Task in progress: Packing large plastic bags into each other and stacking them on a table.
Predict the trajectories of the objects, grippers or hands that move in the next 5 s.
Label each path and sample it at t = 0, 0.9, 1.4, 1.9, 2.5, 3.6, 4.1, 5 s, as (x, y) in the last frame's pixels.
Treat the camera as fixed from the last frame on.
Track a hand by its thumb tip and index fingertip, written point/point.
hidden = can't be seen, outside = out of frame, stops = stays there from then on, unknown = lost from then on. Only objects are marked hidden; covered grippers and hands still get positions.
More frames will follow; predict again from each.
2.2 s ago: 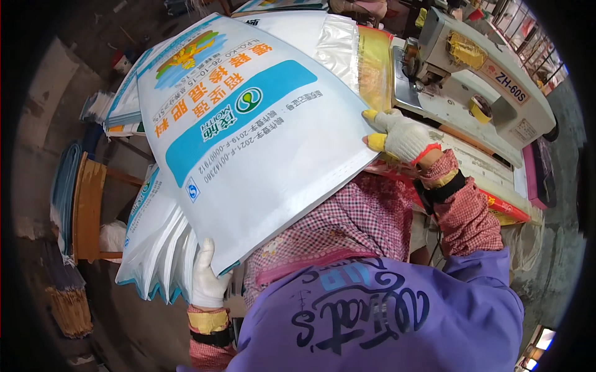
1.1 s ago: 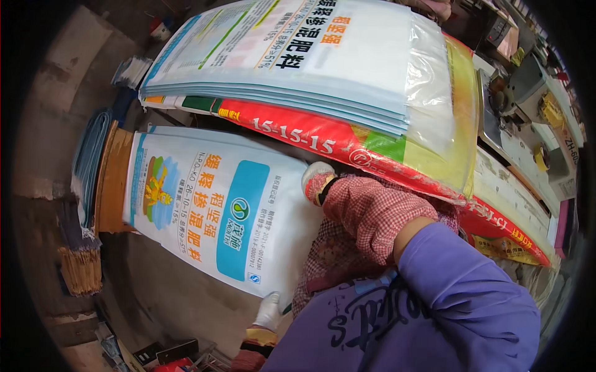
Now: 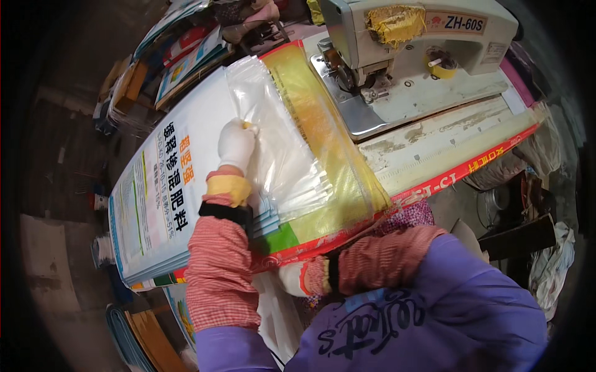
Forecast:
white and teal printed fertilizer bag with clear liner: (196, 169) (197, 174) (180, 205) (202, 222) (173, 205) (212, 210) (246, 233) (272, 217)
left hand: (251, 125)/(241, 126) (155, 136)/(162, 133) (162, 212)/(156, 216) (248, 116)/(245, 76) (182, 70)/(187, 63) outside (283, 58)/(280, 55) (305, 67)/(296, 68)
right hand: (291, 278)/(292, 273) (267, 128)/(276, 123) (247, 152)/(239, 159) (211, 125)/(208, 120) (213, 209)/(209, 202) (346, 176)/(339, 155) (361, 228)/(348, 215) (411, 200)/(417, 201)

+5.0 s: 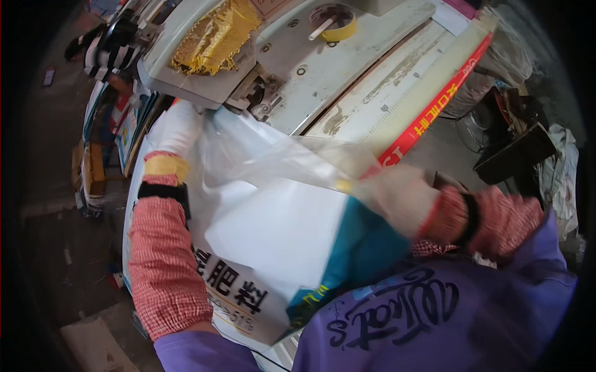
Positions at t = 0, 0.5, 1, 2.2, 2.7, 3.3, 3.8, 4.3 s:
white and teal printed fertilizer bag with clear liner: (256, 242) (224, 225) (233, 242) (201, 213) (196, 204) (210, 232) (164, 176) (155, 187)
left hand: (201, 107)/(196, 111) (210, 142)/(192, 140) (333, 179)/(278, 191) (239, 351)/(209, 331) (370, 295)/(359, 287) (381, 306)/(379, 296) (299, 281)/(280, 281) (259, 164)/(252, 163)
right hand: (360, 193)/(372, 185) (262, 157)/(268, 148) (267, 136)/(257, 135) (255, 179)/(249, 140) (222, 162)/(225, 144) (149, 307)/(151, 300) (265, 166)/(271, 168) (253, 151)/(237, 143)

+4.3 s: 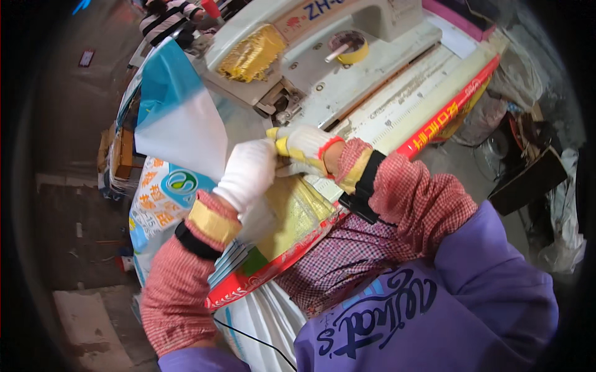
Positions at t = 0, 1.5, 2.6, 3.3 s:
white and teal printed fertilizer bag with clear liner: (186, 163) (167, 201) (197, 345) (249, 345)
left hand: (276, 159)/(271, 158) (160, 271)/(162, 272) outside (337, 351)/(343, 352)
right hand: (272, 147)/(260, 140) (230, 209)/(219, 203) (227, 231)/(211, 224) (277, 276)/(275, 273)

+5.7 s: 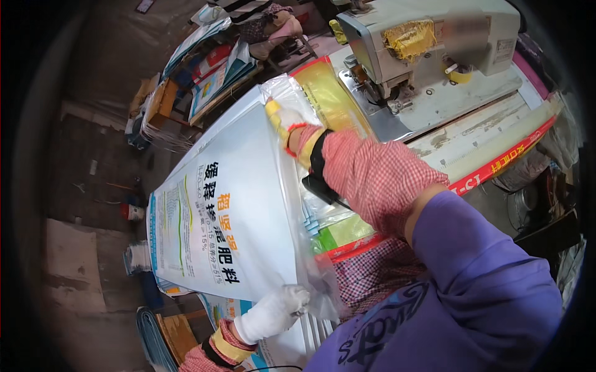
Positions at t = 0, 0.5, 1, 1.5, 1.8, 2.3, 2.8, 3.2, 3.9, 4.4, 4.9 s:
white and teal printed fertilizer bag with clear liner: (228, 214) (247, 243) (237, 201) (376, 222) (377, 231) (307, 238) (398, 205) (397, 187) (359, 160) (422, 177) (425, 180)
left hand: (297, 309)/(300, 306) (265, 141)/(268, 141) (193, 53)/(191, 53) (252, 12)/(243, 15) (268, 16)/(254, 19) (229, 45)/(225, 41) (333, 98)/(340, 88) (341, 105)/(343, 100) (332, 78)/(330, 66) (449, 165)/(428, 167) (415, 154)/(404, 159)
right hand: (251, 122)/(256, 123) (228, 212)/(231, 196) (246, 290)/(231, 277) (404, 183)/(402, 164) (401, 171)/(396, 138) (330, 197)/(327, 191) (442, 229)/(438, 224) (456, 229)/(451, 223) (359, 131)/(357, 122) (363, 131)/(361, 122) (358, 119)/(361, 113)

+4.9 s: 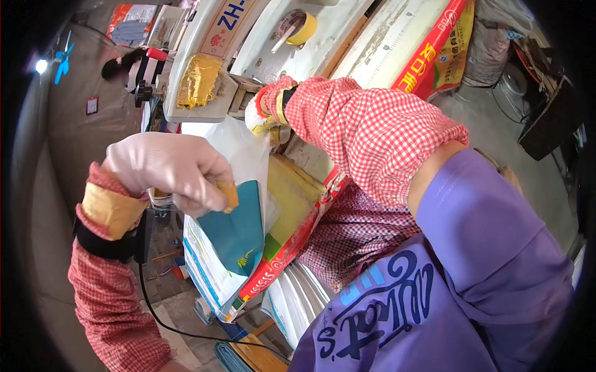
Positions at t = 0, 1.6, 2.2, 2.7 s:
white and teal printed fertilizer bag with clear liner: (228, 209) (231, 193) (239, 201) (232, 182)
left hand: (216, 194)/(220, 196) (312, 271)/(305, 261) (305, 286)/(292, 278) (322, 259)/(304, 247)
right hand: (252, 135)/(256, 126) (367, 195)/(352, 185) (275, 153)/(279, 138) (256, 165)/(259, 174)

